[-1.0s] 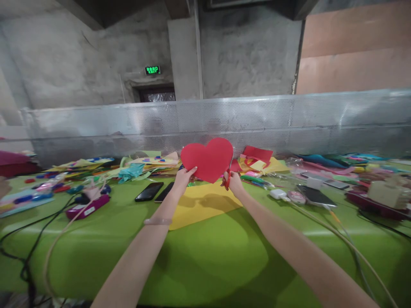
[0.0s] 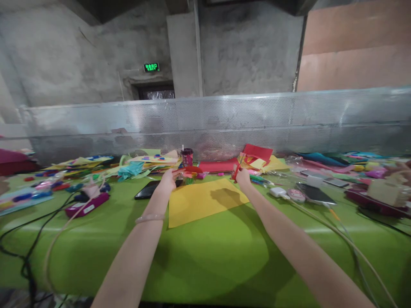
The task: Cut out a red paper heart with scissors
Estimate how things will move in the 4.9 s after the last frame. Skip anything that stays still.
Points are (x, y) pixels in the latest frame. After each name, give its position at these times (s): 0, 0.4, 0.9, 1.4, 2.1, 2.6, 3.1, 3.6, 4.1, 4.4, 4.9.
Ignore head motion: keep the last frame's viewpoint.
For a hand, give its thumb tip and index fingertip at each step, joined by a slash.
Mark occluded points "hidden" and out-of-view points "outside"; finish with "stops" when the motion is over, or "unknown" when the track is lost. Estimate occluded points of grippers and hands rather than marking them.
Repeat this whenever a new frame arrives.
red paper heart: (189, 170) (188, 178) (189, 160) (195, 160) (204, 162) stops
left hand: (178, 170)/(181, 168) (181, 171)/(182, 172) (184, 165)/(183, 165) (188, 166)/(185, 168) (194, 167)/(190, 170) stops

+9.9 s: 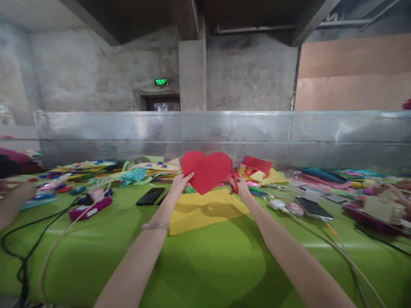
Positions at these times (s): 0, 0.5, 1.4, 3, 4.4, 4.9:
red paper heart: (205, 171) (204, 170) (201, 171) (203, 172) (190, 179) (195, 190)
red-handled scissors: (234, 183) (233, 183) (232, 185) (234, 184) (236, 179) (246, 178)
left hand: (195, 172)/(191, 178) (193, 171)/(190, 176) (190, 171)/(186, 175) (191, 173)/(188, 175) (180, 167)/(182, 167) (183, 180)/(182, 182)
right hand: (228, 179)/(231, 185) (226, 179)/(227, 185) (225, 183)/(229, 188) (228, 183)/(232, 187) (230, 180)/(233, 181) (243, 182)/(246, 182)

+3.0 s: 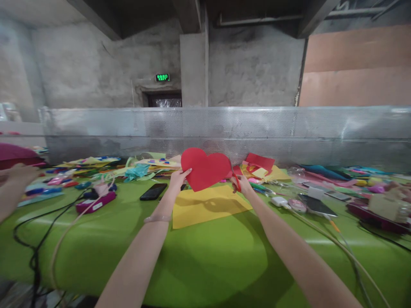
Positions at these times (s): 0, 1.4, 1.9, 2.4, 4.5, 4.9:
red paper heart: (205, 169) (192, 175) (197, 187) (200, 192) (213, 170) (201, 169)
red-handled scissors: (236, 181) (238, 176) (248, 174) hidden hidden (273, 179)
yellow paper sheet: (208, 204) (208, 204) (208, 204) (211, 206) (236, 179) (215, 173)
left hand: (193, 169)/(191, 171) (183, 163)/(184, 163) (185, 176)/(185, 178) (188, 195)/(187, 192) (198, 169)/(198, 166) (189, 172)/(187, 172)
right hand: (230, 179)/(234, 184) (232, 176)/(235, 177) (245, 179)/(249, 178) unknown

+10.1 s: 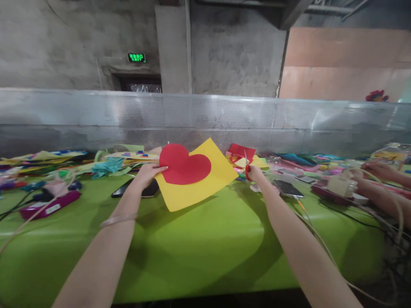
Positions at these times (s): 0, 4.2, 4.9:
red paper heart: (183, 166) (175, 148) (180, 153)
red-handled scissors: (248, 169) (223, 180) (223, 180)
yellow paper sheet: (196, 175) (193, 142) (196, 150)
left hand: (171, 168)/(169, 166) (164, 160)/(165, 157) (169, 162)/(168, 159)
right hand: (243, 170)/(245, 168) outside/(231, 307) unknown

